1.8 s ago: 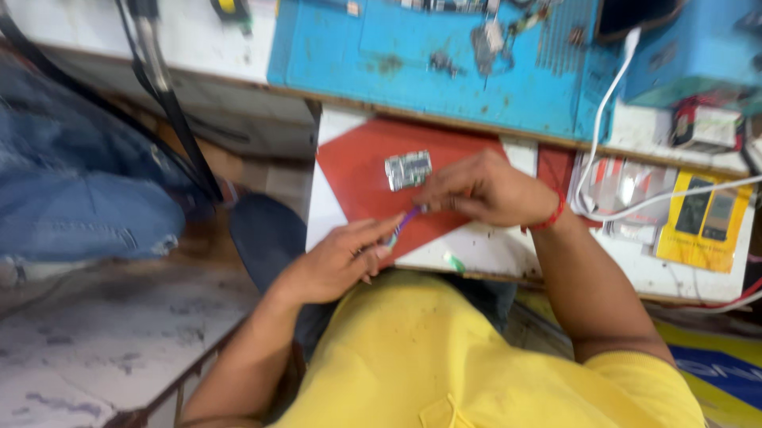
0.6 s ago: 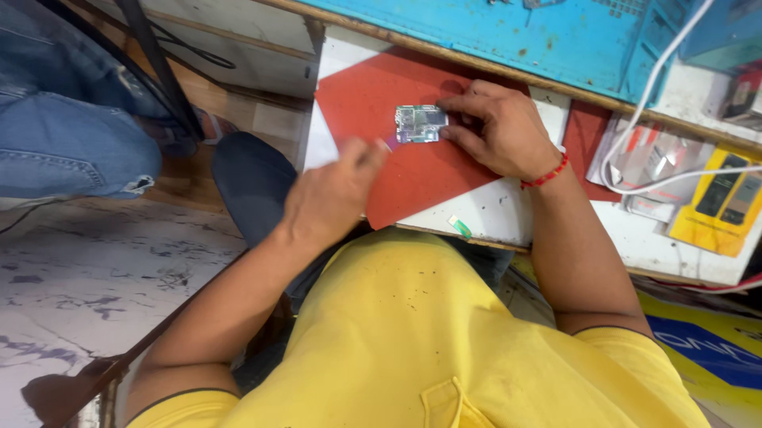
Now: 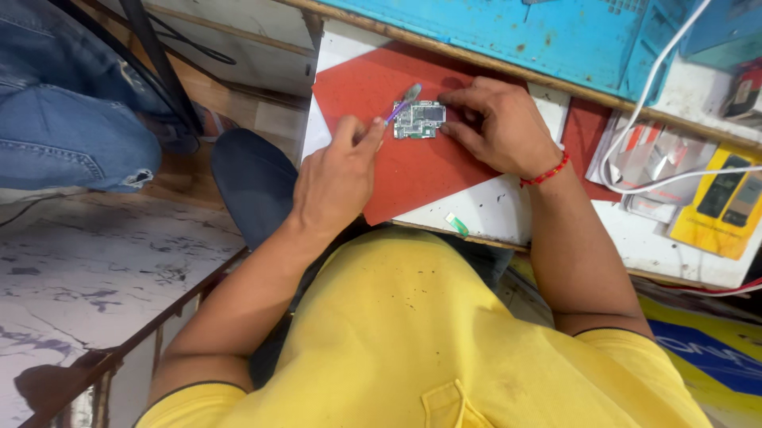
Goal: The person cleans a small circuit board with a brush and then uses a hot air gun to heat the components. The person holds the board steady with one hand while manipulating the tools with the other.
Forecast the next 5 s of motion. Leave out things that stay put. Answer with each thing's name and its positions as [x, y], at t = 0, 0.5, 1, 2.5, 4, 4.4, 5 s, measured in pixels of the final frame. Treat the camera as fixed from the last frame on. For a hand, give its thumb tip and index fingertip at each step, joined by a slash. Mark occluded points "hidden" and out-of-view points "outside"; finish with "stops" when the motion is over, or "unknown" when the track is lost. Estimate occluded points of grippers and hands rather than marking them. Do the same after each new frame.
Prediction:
purple toothbrush: [385, 122] [382, 113] [381, 133] [390, 147] [362, 110] [376, 121] [386, 117]
left hand: [374, 151]/[384, 123] [366, 148]/[380, 121] [358, 158]/[383, 129] [357, 161]/[387, 138] [350, 136]/[360, 113] [360, 142]/[374, 118] [360, 148]/[384, 119]
right hand: [446, 123]/[443, 95] [446, 122]/[442, 94] [435, 136]/[430, 94] [445, 121]/[439, 89] stops

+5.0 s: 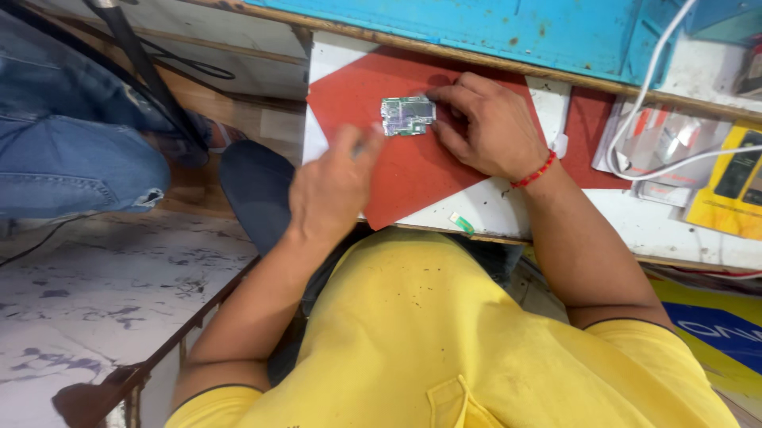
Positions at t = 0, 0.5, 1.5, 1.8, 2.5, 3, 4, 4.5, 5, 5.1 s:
purple toothbrush: [380, 128] [391, 142] [358, 132] [354, 131] [354, 134] [354, 136] [365, 145] [368, 147] [359, 139] [383, 159]
small green circuit board: [408, 115] [403, 114] [404, 117] [409, 124] [411, 126] [410, 129] [413, 134] [413, 138] [412, 130] [405, 128]
left hand: [356, 160]/[378, 130] [361, 167]/[382, 137] [336, 156]/[352, 134] [343, 159]/[351, 138] [339, 161]/[350, 142] [341, 161]/[352, 137] [349, 173]/[362, 148] [359, 176]/[365, 152] [350, 169]/[357, 145] [357, 180]/[376, 154]
right hand: [438, 127]/[432, 99] [435, 128]/[435, 87] [421, 143]/[417, 98] [424, 143]/[422, 108] [428, 146]/[421, 110] [432, 147]/[420, 108] [440, 152]/[427, 115] [437, 154]/[425, 118] [433, 145]/[427, 110] [431, 145]/[426, 109]

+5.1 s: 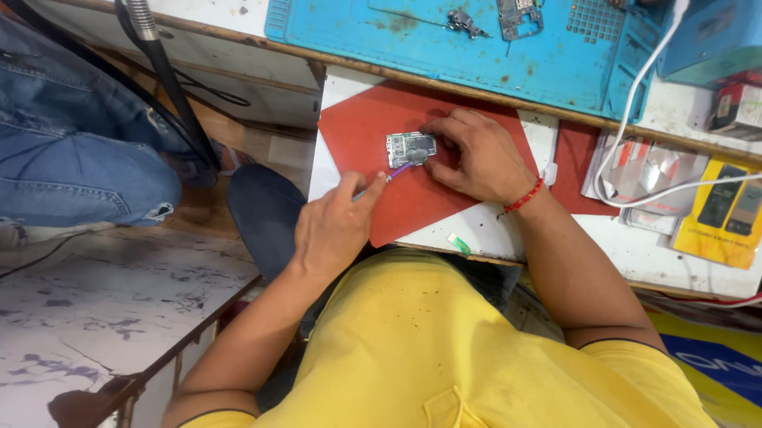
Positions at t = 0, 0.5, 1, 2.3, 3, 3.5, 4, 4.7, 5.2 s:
purple toothbrush: [389, 176] [384, 177] [361, 160] [379, 175] [380, 154] [377, 155] [374, 169] [367, 160] [367, 163]
left hand: [365, 195]/[383, 171] [359, 193]/[378, 170] [339, 177]/[356, 163] [350, 195]/[376, 170] [364, 178]/[377, 155] [359, 182]/[373, 161] [345, 191]/[373, 168] [342, 184]/[362, 161] [347, 183]/[362, 160]

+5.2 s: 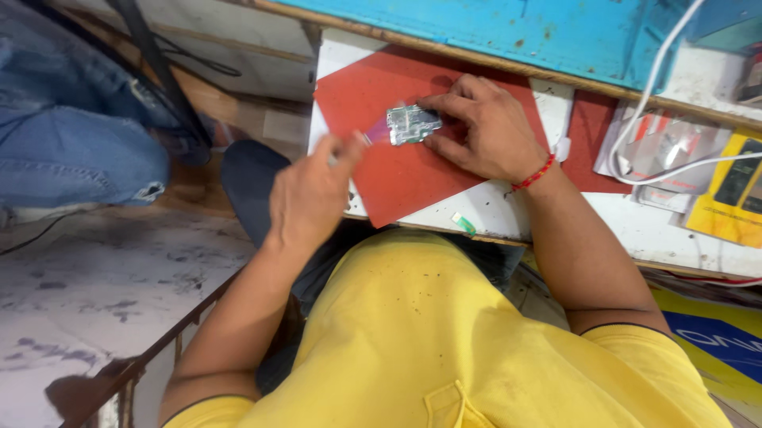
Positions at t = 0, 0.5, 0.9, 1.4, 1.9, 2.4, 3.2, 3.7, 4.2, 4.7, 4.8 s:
purple toothbrush: [366, 140] [376, 153] [359, 131] [358, 133] [357, 134] [366, 130] [425, 147] [415, 137] [430, 150] [418, 152] [450, 124]
left hand: [345, 162]/[360, 137] [346, 175]/[371, 148] [342, 160]/[357, 135] [338, 160]/[353, 136] [344, 161]/[354, 137] [353, 165]/[354, 140] [402, 150]/[382, 105] [408, 153]/[393, 99] [409, 154]/[393, 119] stops
right hand: [432, 143]/[422, 107] [431, 144]/[421, 106] [436, 142]/[425, 104] [434, 143]/[426, 106] [435, 142]/[424, 106] [436, 140]/[436, 93] [454, 192]/[431, 138] [452, 183]/[430, 136] [458, 187]/[431, 143] [451, 191]/[425, 139] [467, 165]/[453, 118]

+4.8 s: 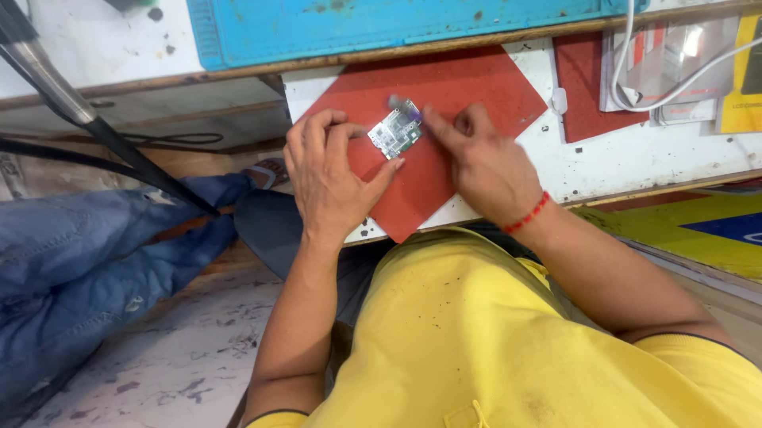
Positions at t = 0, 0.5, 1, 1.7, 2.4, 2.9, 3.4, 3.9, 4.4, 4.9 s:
purple toothbrush: [426, 120] [420, 127] [408, 156] [400, 158] [412, 158] [417, 153] [414, 143] [425, 140] [424, 123] [434, 144]
right hand: [459, 155]/[427, 114] [462, 168]/[427, 125] [454, 177]/[409, 142] [449, 169]/[400, 146] [465, 181]/[419, 147] [462, 167]/[408, 133] [461, 166]/[414, 136] [463, 169]/[421, 130] [453, 163]/[423, 124] [467, 170]/[434, 130]

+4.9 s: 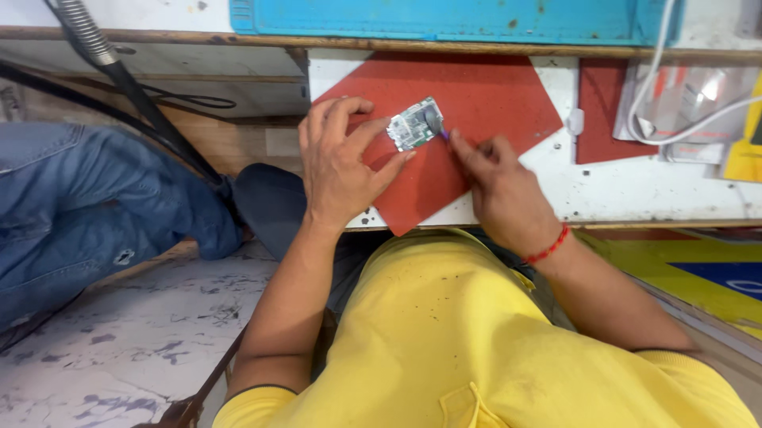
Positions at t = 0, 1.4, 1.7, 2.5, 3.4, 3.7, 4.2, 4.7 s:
purple toothbrush: [451, 140] [420, 143] [420, 148] [427, 129] [446, 114] [430, 140] [432, 145] [422, 149]
right hand: [479, 170]/[454, 127] [466, 165]/[421, 130] [472, 159]/[429, 130] [469, 160]/[430, 124] [478, 156]/[450, 113] [472, 172]/[435, 135] [478, 176]/[436, 131] [470, 174]/[425, 137]

